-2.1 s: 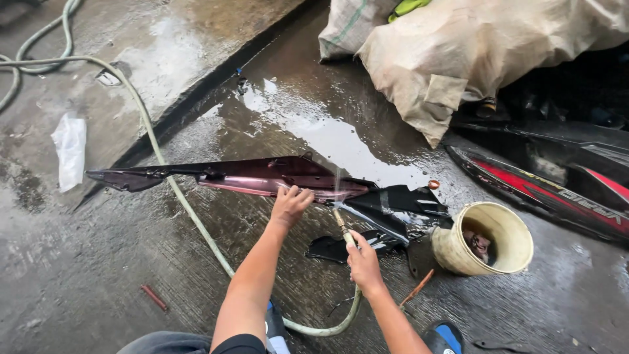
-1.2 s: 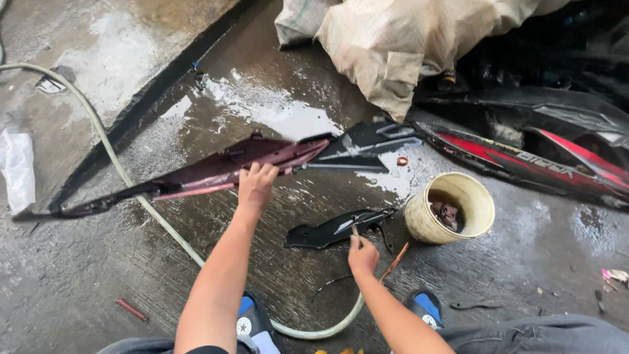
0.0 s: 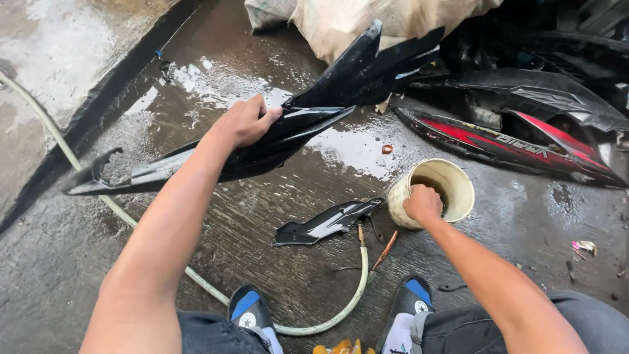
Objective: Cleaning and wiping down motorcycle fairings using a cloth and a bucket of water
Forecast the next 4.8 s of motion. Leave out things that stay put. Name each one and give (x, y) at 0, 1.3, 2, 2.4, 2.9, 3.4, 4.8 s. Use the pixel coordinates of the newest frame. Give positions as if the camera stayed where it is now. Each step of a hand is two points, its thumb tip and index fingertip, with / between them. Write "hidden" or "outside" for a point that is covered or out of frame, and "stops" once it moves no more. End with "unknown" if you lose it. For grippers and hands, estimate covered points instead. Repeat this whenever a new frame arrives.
long black motorcycle fairing: (270, 138) (252, 159) (268, 153) (313, 178) (359, 192) (379, 195) (383, 165)
small black fairing panel: (324, 223) (304, 201) (403, 174) (595, 160) outside (624, 101) (263, 226)
pale green hose with nozzle: (364, 254) (364, 254) (364, 254) (364, 254) (364, 254) (364, 254) (357, 231)
cream plastic bucket: (432, 195) (376, 195) stops
left hand: (281, 112)/(261, 119) (277, 123)/(268, 135) (285, 116)/(278, 131) (343, 145)/(334, 156) (398, 172)/(384, 176) (407, 174)/(386, 174) (252, 210)/(245, 211)
right hand: (409, 202)/(411, 201) (277, 233)/(286, 239) (425, 171)/(424, 174) (585, 175)/(571, 186) outside/(611, 163) (627, 143)/(604, 157) (346, 218)/(362, 215)

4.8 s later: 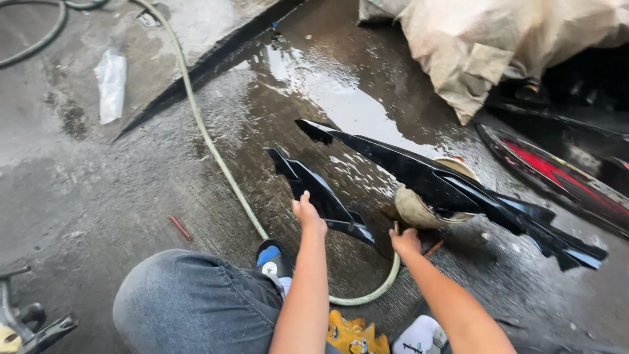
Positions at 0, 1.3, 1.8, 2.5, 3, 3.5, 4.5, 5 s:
small black fairing panel: (319, 197) (319, 189) (329, 186) (315, 185) (317, 190) (315, 180) (318, 177) (310, 189)
pale green hose with nozzle: (397, 246) (361, 230) (343, 207) (372, 228) (362, 230) (369, 229) (377, 223) (376, 228)
left hand: (309, 189)/(302, 188) (309, 190)/(318, 185) (314, 195)/(327, 188) (291, 190)/(313, 191) (324, 175)/(305, 189) (324, 184)/(312, 180) (324, 184)/(315, 180) (313, 193)/(303, 191)
right hand: (390, 229)/(407, 233) (351, 219)/(351, 226) (332, 197)/(335, 202) (365, 217)/(367, 222) (353, 220)/(356, 222) (362, 218)/(363, 221) (371, 211)/(369, 216) (365, 219)/(371, 220)

